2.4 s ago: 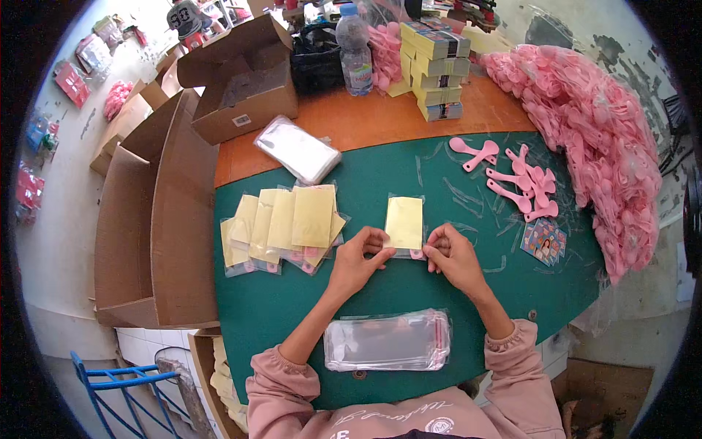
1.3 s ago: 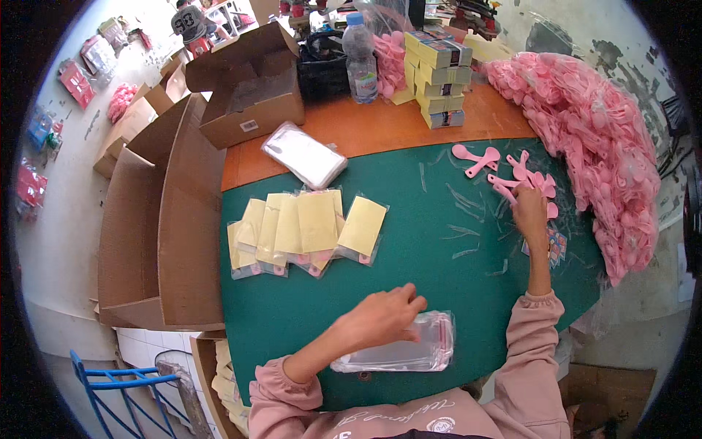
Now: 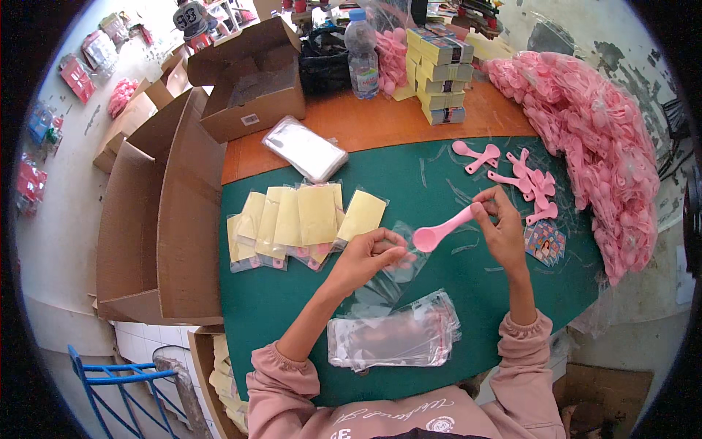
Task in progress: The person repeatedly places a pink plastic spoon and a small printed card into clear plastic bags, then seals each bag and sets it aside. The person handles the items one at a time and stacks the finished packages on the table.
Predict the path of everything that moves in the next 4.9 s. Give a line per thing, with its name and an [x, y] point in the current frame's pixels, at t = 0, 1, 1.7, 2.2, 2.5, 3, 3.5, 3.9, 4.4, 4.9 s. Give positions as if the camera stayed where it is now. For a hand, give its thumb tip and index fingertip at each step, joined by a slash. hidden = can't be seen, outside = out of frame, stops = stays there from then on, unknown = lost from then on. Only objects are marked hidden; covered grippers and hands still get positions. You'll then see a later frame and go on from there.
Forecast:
clear plastic bag: [386, 274] [401, 252] [395, 235] [396, 235] [396, 237] [403, 249] [407, 259] [404, 267] [401, 277] [410, 273]
pink plastic spoon: [445, 228] [396, 266] [379, 259] [380, 260] [379, 260] [382, 271] [386, 277] [386, 279] [386, 289] [403, 282]
printed card with yellow back: [545, 243] [545, 243] [542, 240] [546, 242] [551, 237] [532, 208] [437, 255] [437, 258] [426, 270] [411, 268]
left hand: [402, 249]/[404, 246] [403, 236]/[413, 246] [385, 221]/[403, 224] [391, 223]/[408, 228] [391, 225]/[409, 230] [400, 239]/[414, 242] [409, 250]/[417, 251] [408, 250]/[413, 254] [410, 267]/[416, 263] [417, 265]/[423, 234]
right hand: [476, 204]/[479, 201] [435, 244]/[430, 237] [545, 250]/[559, 241] [548, 254]/[560, 247] [557, 243]/[557, 236] [535, 214]/[539, 197] [461, 253]/[452, 238] [455, 256]/[450, 242] [441, 268]/[441, 256] [430, 263]/[433, 250]

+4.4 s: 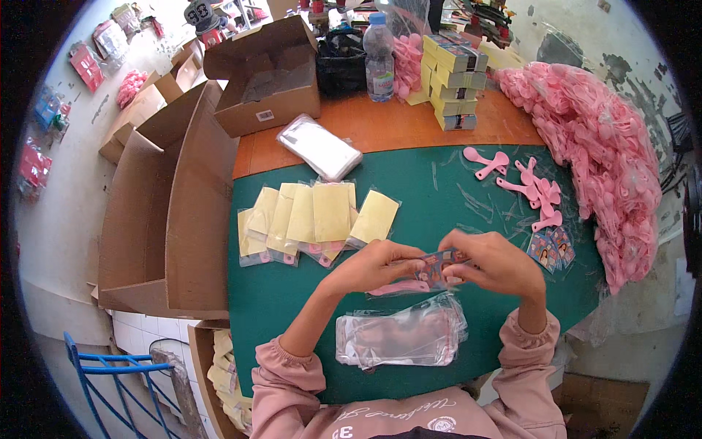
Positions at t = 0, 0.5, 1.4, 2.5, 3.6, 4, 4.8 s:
clear plastic bag: [411, 277] [421, 273] [444, 216] [411, 220] [420, 214] [419, 217] [382, 212]
pink plastic spoon: [397, 288] [415, 281] [435, 220] [416, 235] [429, 236] [428, 240] [388, 236]
printed card with yellow back: [439, 269] [424, 267] [437, 211] [412, 207] [419, 207] [417, 210] [382, 210]
left hand: [420, 267]/[425, 264] [428, 265]/[433, 236] [403, 229]/[394, 201] [395, 246]/[391, 220] [405, 249]/[402, 245] [405, 248]/[398, 245] [358, 239]/[351, 218]
right hand: [452, 268]/[452, 256] [441, 263]/[443, 251] [461, 216]/[464, 210] [434, 271]/[438, 261] [441, 244]/[438, 242] [435, 239]/[439, 239] [519, 237]/[516, 223]

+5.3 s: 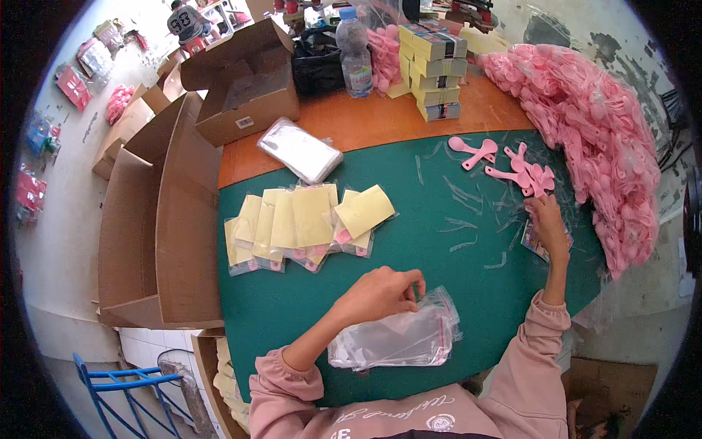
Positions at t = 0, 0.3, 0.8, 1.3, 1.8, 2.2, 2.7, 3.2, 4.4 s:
clear plastic bag: [400, 327] [401, 320] [405, 314] [413, 290] [426, 280] [429, 277] [422, 269] [364, 264] [427, 266]
pink plastic spoon: [540, 198] [549, 206] [475, 276] [468, 264] [449, 268] [445, 278] [455, 262] [379, 261] [421, 278]
printed card with yellow back: hidden hidden [557, 235] [557, 235] [557, 235] [557, 235] [559, 234] [560, 234] [470, 257]
left hand: [416, 306]/[413, 294] [414, 305]/[412, 296] [426, 294]/[425, 285] [424, 274]/[423, 255] [429, 276]/[434, 273] [432, 272]/[438, 275] [424, 257]/[436, 259] [340, 238]/[378, 232] [431, 249]/[436, 256]
right hand: [532, 213]/[528, 200] [560, 205]/[563, 192] [499, 257]/[502, 241] [493, 256]/[500, 239] [467, 254]/[474, 238] [468, 249]/[459, 235] [507, 171]/[502, 168] [564, 227]/[569, 212] [490, 246]/[491, 233]

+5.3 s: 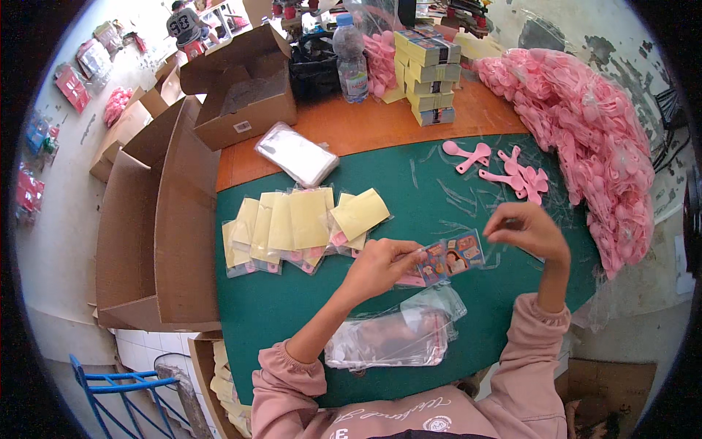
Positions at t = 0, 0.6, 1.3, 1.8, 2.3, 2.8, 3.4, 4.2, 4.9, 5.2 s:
clear plastic bag: [422, 264] [416, 257] [427, 272] [431, 252] [410, 224] [407, 218] [407, 217] [409, 222] stops
pink plastic spoon: [410, 280] [405, 268] [418, 285] [431, 259] hidden hidden hidden [415, 236] [421, 242] [419, 247]
printed card with yellow back: [451, 258] [446, 242] [432, 266] [429, 247] [407, 213] [406, 207] [405, 205] [408, 208] [410, 215] [409, 219]
left hand: [423, 256]/[423, 252] [415, 245]/[418, 246] [411, 282]/[420, 236] [402, 255]/[409, 224] [399, 245]/[399, 233] [394, 258]/[384, 222] [395, 253]/[388, 225] [394, 253]/[396, 240] [400, 256]/[395, 250] [396, 253]/[391, 251]
right hand: [495, 241]/[493, 232] [465, 244]/[458, 231] [446, 264]/[450, 253] [452, 246]/[457, 238] [427, 250]/[427, 230] [417, 270]/[414, 253] [406, 269]/[407, 258] [490, 222]/[485, 200] [429, 252]/[432, 243] [425, 245]/[429, 245]

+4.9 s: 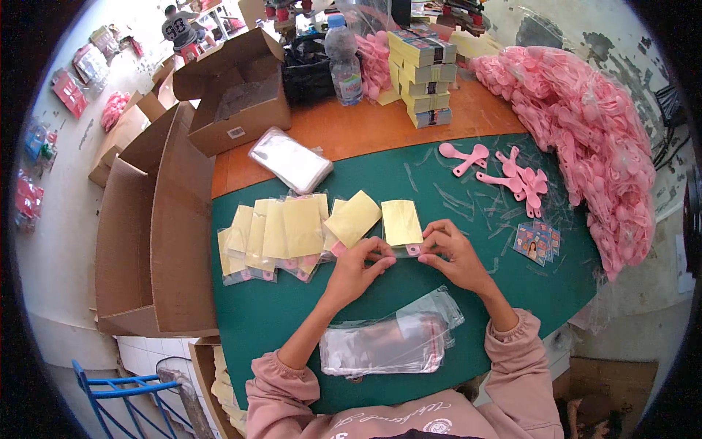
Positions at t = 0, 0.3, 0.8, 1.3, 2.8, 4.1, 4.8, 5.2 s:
clear plastic bag: [352, 221] [352, 221] [352, 221] [341, 217] [306, 224] stops
printed card with yellow back: [353, 218] [353, 218] [353, 218] [342, 213] [307, 220] stops
clear plastic bag: [401, 228] [402, 229] [400, 231] [380, 230] [345, 231] stops
pink plastic spoon: [412, 249] [412, 253] [408, 256] [379, 256] [341, 259] stops
printed card with yellow back: [401, 222] [401, 225] [399, 226] [381, 225] [345, 227] stops
clear plastic bag: hidden hidden hidden [403, 328] [407, 287] [417, 271] [408, 303] [395, 267]
pink plastic spoon: hidden hidden hidden [530, 186] [512, 194] [418, 272] [393, 326] [382, 292]
bunch of finished yellow packages: [273, 236] [273, 236] [273, 236] [273, 235] [251, 237] stops
left hand: [393, 262]/[388, 256] [390, 259]/[385, 257] [386, 257]/[383, 244] [383, 271]/[385, 235] [406, 278]/[403, 266] [414, 264]/[425, 277] [395, 285]/[425, 297] [387, 245]/[399, 270]
right hand: [423, 257]/[425, 248] [419, 251]/[423, 250] [417, 253]/[418, 242] [428, 261]/[422, 244] [525, 180]/[522, 179] [455, 250]/[450, 229] [550, 169]/[556, 159] [547, 257]/[551, 239]

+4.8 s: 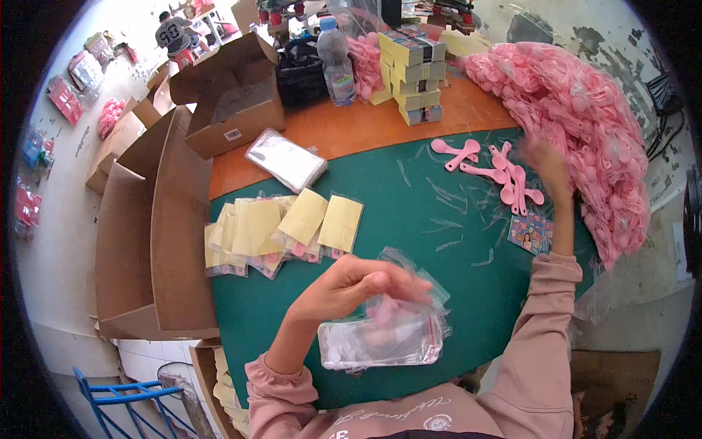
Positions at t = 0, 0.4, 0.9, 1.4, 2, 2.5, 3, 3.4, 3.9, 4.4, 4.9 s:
clear plastic bag: [397, 291] [385, 260] [389, 266] [392, 271] [397, 276] [394, 277] [386, 258] [399, 259] [408, 282] [414, 257] [414, 244]
pink plastic spoon: [384, 313] [373, 284] [373, 286] [377, 289] [385, 289] [381, 291] [378, 279] [385, 274] [401, 285] [405, 267] [404, 255]
printed card with yellow back: [528, 233] [523, 231] [520, 220] [489, 206] [430, 246] [433, 257] [434, 211] [424, 209] [418, 271] [411, 251] [404, 237]
left hand: [383, 272]/[414, 286] [376, 239]/[390, 263] [383, 245]/[395, 261] [393, 255]/[410, 266] [403, 251]/[404, 260] [407, 257]/[404, 263] [389, 233]/[401, 241] [395, 236]/[411, 250] [418, 277]/[427, 248] [379, 280]/[393, 237] [379, 255]/[388, 227]
right hand: [536, 161]/[542, 151] [538, 247]/[542, 229] [547, 226]/[552, 212] [520, 208]/[522, 200] [463, 233]/[467, 208] [497, 168]/[489, 172] [452, 214]/[448, 198] [463, 209]/[464, 195] [430, 266]/[423, 253] [433, 249]/[439, 241] [435, 236]/[436, 228]

